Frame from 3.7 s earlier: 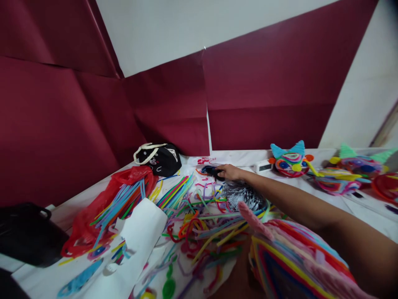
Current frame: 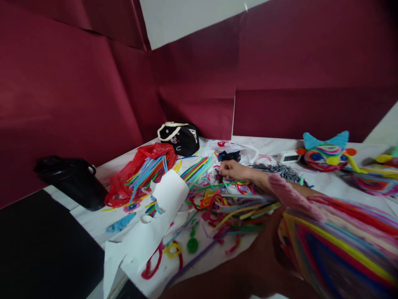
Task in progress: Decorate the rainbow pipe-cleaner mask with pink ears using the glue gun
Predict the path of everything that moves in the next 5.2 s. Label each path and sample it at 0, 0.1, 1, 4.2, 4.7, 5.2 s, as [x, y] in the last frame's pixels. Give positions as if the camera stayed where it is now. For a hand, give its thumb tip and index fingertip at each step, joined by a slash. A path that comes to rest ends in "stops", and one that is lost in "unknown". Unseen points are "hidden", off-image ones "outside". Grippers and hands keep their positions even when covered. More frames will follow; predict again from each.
rainbow pipe-cleaner mask with pink ears: hidden [347, 253] [364, 278] hidden hidden [309, 235]
silver-grey tassel bundle: [283, 173] [283, 173] [283, 173] [292, 134] [290, 172] [290, 172]
loose bunch of multicolored pipe cleaners: [233, 208] [233, 208] [234, 207] [286, 212] stops
right hand: [215, 174]/[214, 172] [226, 164]/[225, 165] [231, 194]/[229, 197] [299, 122]/[300, 120] [350, 173]/[351, 176] outside

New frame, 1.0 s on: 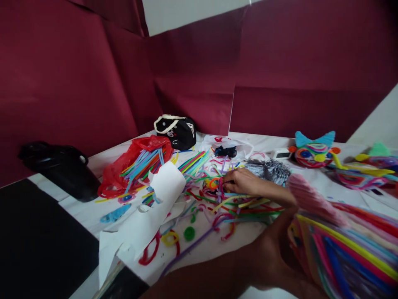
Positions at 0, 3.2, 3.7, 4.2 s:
rainbow pipe-cleaner mask with pink ears: [345, 249] hidden hidden [298, 220]
silver-grey tassel bundle: [271, 171] [286, 131] [282, 167] [282, 167]
loose bunch of multicolored pipe cleaners: [230, 198] [282, 197] stops
right hand: [227, 186]/[225, 190] [294, 120]/[294, 119] [335, 167]/[336, 170] outside

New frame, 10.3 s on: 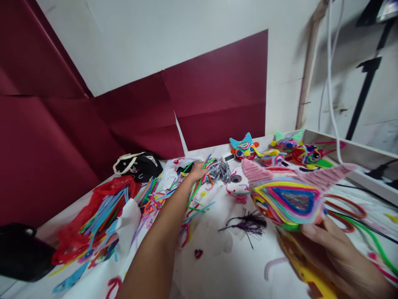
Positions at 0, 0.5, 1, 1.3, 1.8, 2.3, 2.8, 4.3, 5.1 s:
rainbow pipe-cleaner mask with pink ears: hidden hidden hidden [278, 196] [270, 212] [261, 227] [258, 231] [248, 220] [233, 203]
loose bunch of multicolored pipe cleaners: [193, 184] [195, 188] [186, 211] stops
left hand: [210, 169]/[208, 168] [210, 170]/[207, 166] [222, 182]/[224, 178] [270, 227]/[254, 188] [289, 250]/[258, 199] [276, 261]/[251, 209] [270, 267]/[249, 206] [256, 246]/[240, 205] [236, 214]/[221, 192]

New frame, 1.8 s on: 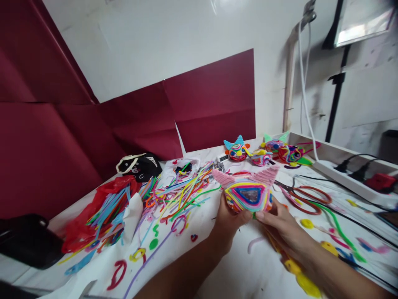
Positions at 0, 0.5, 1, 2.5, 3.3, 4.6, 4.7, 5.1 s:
rainbow pipe-cleaner mask with pink ears: [248, 194] [241, 205] [239, 208] [232, 202] [222, 191] [217, 187] [218, 188] [214, 186]
left hand: [255, 214]/[240, 185] [247, 224]/[235, 193] [242, 226]/[233, 192] [236, 218]/[227, 193] [223, 198]/[213, 184] [215, 194]/[209, 179] [217, 195]/[211, 180] [214, 191]/[206, 176]
right hand: [255, 211]/[250, 187] [249, 220]/[244, 188] [245, 224]/[243, 193] [254, 187]/[261, 190] [255, 202]/[256, 208] [254, 199]/[249, 198] [255, 198]/[249, 195] [254, 215]/[248, 217]

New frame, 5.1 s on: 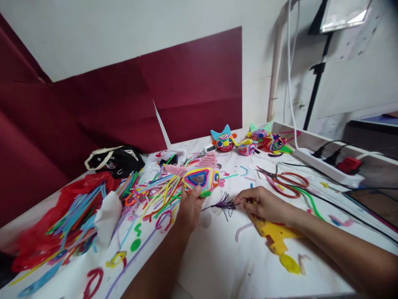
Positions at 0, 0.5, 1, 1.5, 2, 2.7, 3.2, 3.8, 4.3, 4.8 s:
rainbow pipe-cleaner mask with pink ears: [200, 179] [211, 184] [212, 185] [208, 181] [209, 181] [210, 182] [211, 182] [209, 183] [211, 184] [213, 185]
yellow pipe-cleaner coil disc: [290, 264] [290, 264] [290, 264] [290, 264] [290, 264] [290, 264] [290, 264] [290, 264] [288, 262] [244, 177]
purple tassel with black loop: [239, 205] [249, 212] stops
left hand: [200, 185]/[191, 169] [212, 190]/[202, 178] [217, 193]/[204, 179] [210, 187]/[198, 174] [212, 187]/[200, 174] [212, 188]/[200, 175] [214, 189]/[201, 174] [213, 188]/[200, 174] [212, 190]/[201, 175] [211, 189]/[204, 176]
right hand: [241, 205]/[235, 208] [236, 198]/[234, 181] [226, 195]/[226, 186] [267, 175]/[268, 176] [292, 205]/[286, 206] [286, 201]/[283, 202] [297, 237]/[283, 228] [281, 231]/[276, 229] [291, 271]/[285, 265] [241, 179]/[241, 174]

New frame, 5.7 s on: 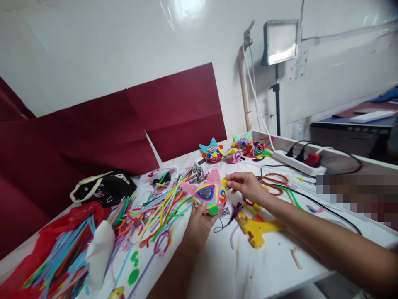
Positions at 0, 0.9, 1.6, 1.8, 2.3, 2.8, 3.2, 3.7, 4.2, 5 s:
rainbow pipe-cleaner mask with pink ears: [210, 196] [210, 195] [212, 193] [212, 194] [214, 194] [213, 195] [213, 198] [215, 200] [214, 201] [184, 191]
yellow pipe-cleaner coil disc: [225, 183] [224, 186] [228, 180] [228, 181] [229, 182] [229, 184] [228, 186] [230, 188] [230, 190] [230, 250]
left hand: [206, 200]/[200, 188] [208, 200]/[202, 190] [213, 215]/[203, 192] [215, 215]/[203, 192] [217, 216]/[204, 192] [216, 209]/[203, 192] [215, 208]/[204, 193] [218, 211]/[208, 197] [215, 209]/[207, 198] [187, 196]/[176, 190]
right hand: [225, 184]/[223, 183] [226, 186]/[227, 185] [229, 178]/[229, 181] [228, 180]/[229, 182] [229, 179]/[228, 181] [228, 183]/[230, 184] [228, 186]/[230, 187] [229, 189]/[231, 188] [228, 191]/[232, 189] [230, 251]/[233, 253]

